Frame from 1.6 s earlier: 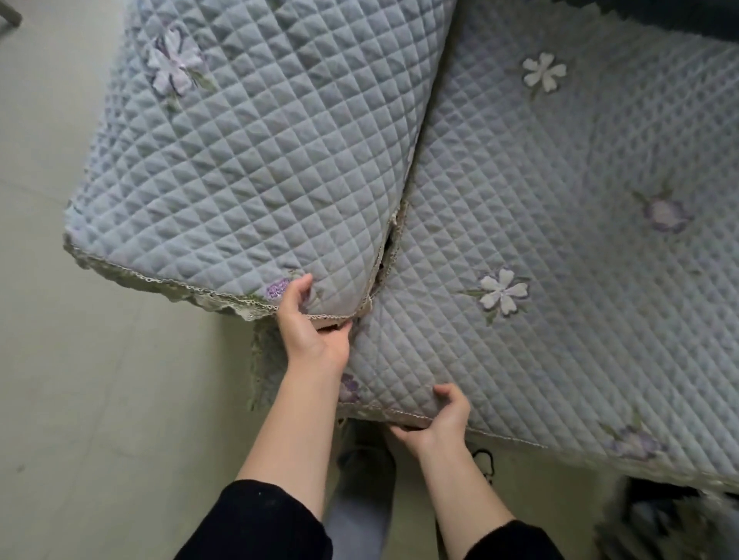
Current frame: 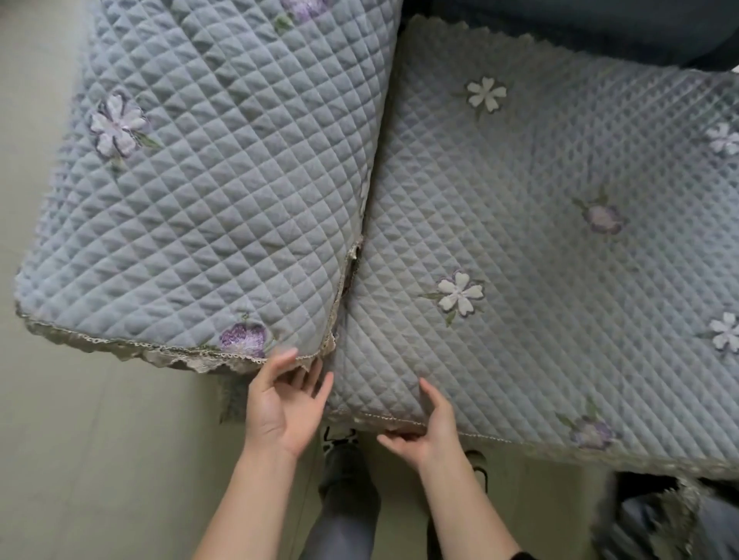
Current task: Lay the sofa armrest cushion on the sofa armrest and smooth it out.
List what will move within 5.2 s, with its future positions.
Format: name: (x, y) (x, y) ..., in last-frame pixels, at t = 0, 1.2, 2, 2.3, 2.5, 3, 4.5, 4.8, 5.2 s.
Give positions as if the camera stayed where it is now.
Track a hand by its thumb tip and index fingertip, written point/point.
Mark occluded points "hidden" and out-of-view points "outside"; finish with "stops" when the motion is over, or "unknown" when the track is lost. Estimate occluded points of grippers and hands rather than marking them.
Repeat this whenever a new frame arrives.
quilted floral armrest cushion: (225, 144) (218, 129) (237, 134) stops
quilted floral seat cushion: (572, 260) (575, 240) (578, 238) (575, 235) (579, 231) (579, 221) stops
left hand: (300, 345)/(303, 342) (279, 332)/(303, 340) (372, 353)/(369, 352) (374, 342)/(373, 341) (379, 331)/(371, 334) (337, 320)/(286, 251) (738, 363)/(719, 314) outside/(738, 287) outside
right hand: (411, 378)/(399, 393) (405, 353)/(391, 349) (470, 367)/(465, 395) (480, 355)/(470, 369) (486, 348)/(480, 362) (412, 355)/(441, 304) outside/(733, 378) outside outside

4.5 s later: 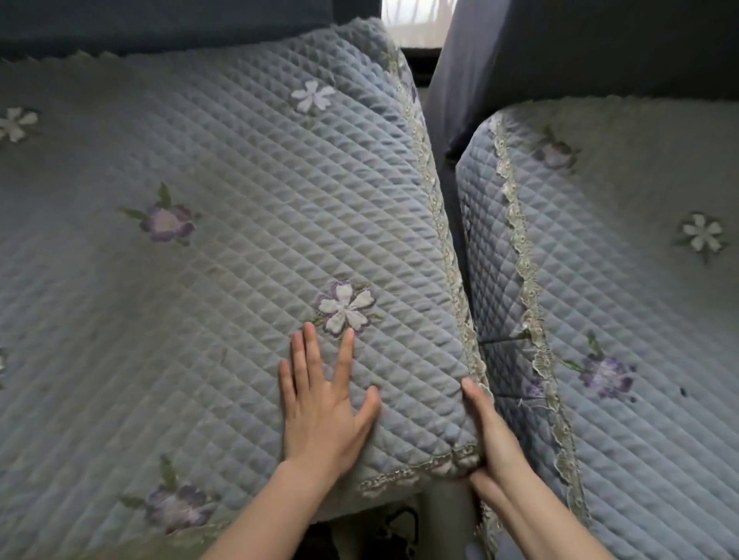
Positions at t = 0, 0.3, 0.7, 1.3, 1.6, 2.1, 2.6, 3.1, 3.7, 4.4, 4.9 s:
quilted floral seat cushion: (647, 300) (647, 300) (647, 300) (647, 300) (647, 300) (654, 299) outside outside (593, 330) (514, 269) (514, 269)
left hand: (372, 386)/(345, 329) (378, 350)/(344, 292) (377, 369)/(388, 334) (544, 431)/(528, 417) (537, 418)/(553, 436) (531, 431)/(547, 440) (679, 469)/(671, 460) unknown
right hand: (450, 383)/(435, 387) (441, 348)/(453, 357) (454, 352)/(471, 319) (593, 463)/(610, 402) (588, 473)/(597, 434) (568, 495)/(585, 475) outside unknown

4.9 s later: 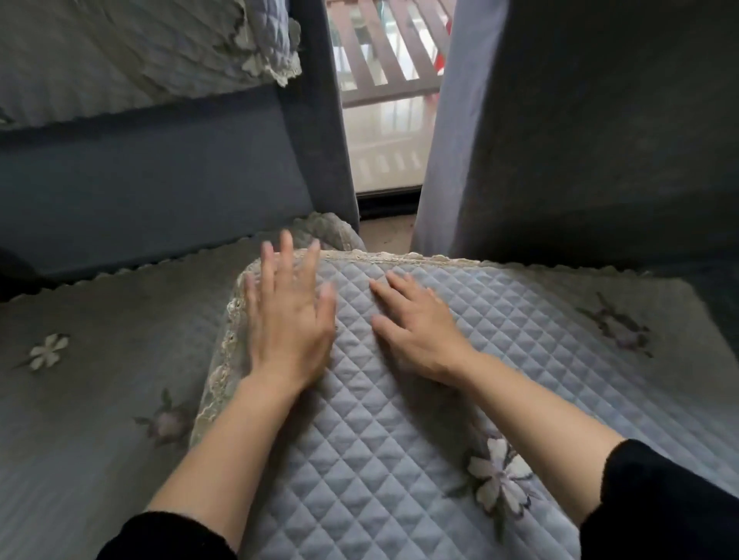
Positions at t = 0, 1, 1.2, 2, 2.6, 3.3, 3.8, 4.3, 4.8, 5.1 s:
left hand: (330, 275)/(311, 228) (524, 293)/(501, 252) (524, 279)/(499, 272) (639, 298)/(618, 265) (629, 338)/(598, 304) (702, 323)/(673, 263) (632, 344)/(595, 281) (527, 396)/(491, 324) (395, 416)/(355, 346) (326, 365)/(262, 259)
right hand: (375, 306)/(373, 269) (565, 258)/(555, 236) (645, 243)/(651, 214) (655, 274)/(654, 253) outside (660, 393)/(659, 368) (631, 373)/(624, 354) (599, 353)/(605, 322) (538, 331)/(536, 306) (400, 426)/(409, 366)

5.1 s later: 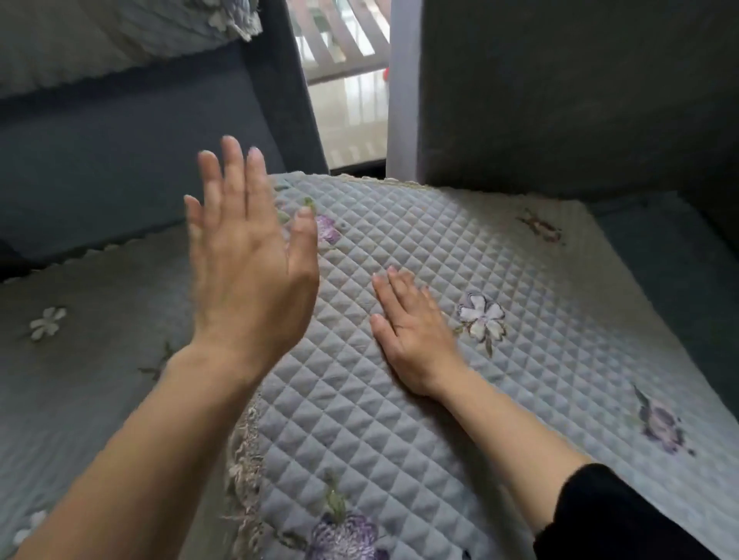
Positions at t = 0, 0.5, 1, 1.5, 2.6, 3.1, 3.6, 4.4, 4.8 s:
left hand: (298, 204)/(241, 132) (302, 290)/(251, 215) (361, 390)/(263, 290) (532, 399)/(463, 314) (719, 313)/(695, 250) (722, 341)/(702, 284) outside/(722, 347) (648, 528)/(610, 463) outside/(604, 481)
right hand: (374, 311)/(379, 271) (383, 368)/(380, 318) (437, 439)/(427, 377) (517, 432)/(515, 375) (609, 382)/(608, 349) (649, 386)/(652, 358) (709, 440)/(709, 417) outside (639, 501)/(635, 455)

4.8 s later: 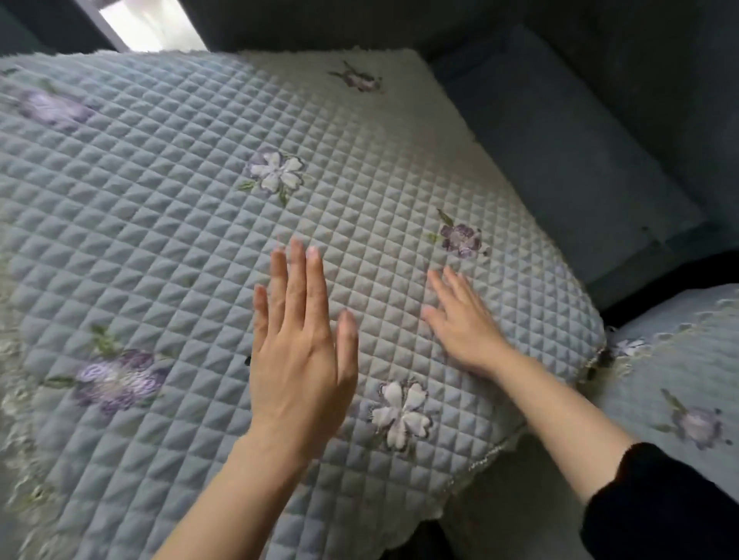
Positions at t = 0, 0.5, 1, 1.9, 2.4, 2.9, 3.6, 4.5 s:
left hand: (343, 311)/(308, 251) (200, 357)/(151, 281) outside (87, 559)/outside (188, 554)/(74, 499) (373, 439)/(303, 370) (532, 326)/(502, 268) (571, 266)/(550, 208)
right hand: (428, 293)/(434, 261) (334, 333)/(345, 291) (248, 383)/(248, 330) (232, 472)/(233, 394) (366, 395)/(388, 322) (447, 361)/(470, 295) (528, 316)/(522, 281) (555, 291)/(566, 272)

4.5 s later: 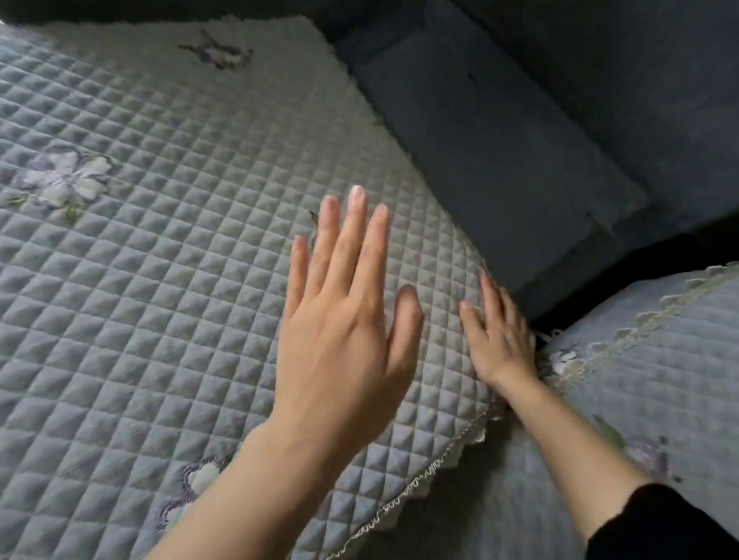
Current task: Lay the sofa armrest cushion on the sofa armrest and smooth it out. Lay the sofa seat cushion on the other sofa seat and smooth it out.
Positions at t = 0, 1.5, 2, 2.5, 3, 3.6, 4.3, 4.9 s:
quilted floral seat cushion: (127, 277) (50, 315) outside hidden hidden outside outside hidden
left hand: (403, 292)/(373, 209) outside outside unknown
right hand: (461, 306)/(481, 279) outside unknown

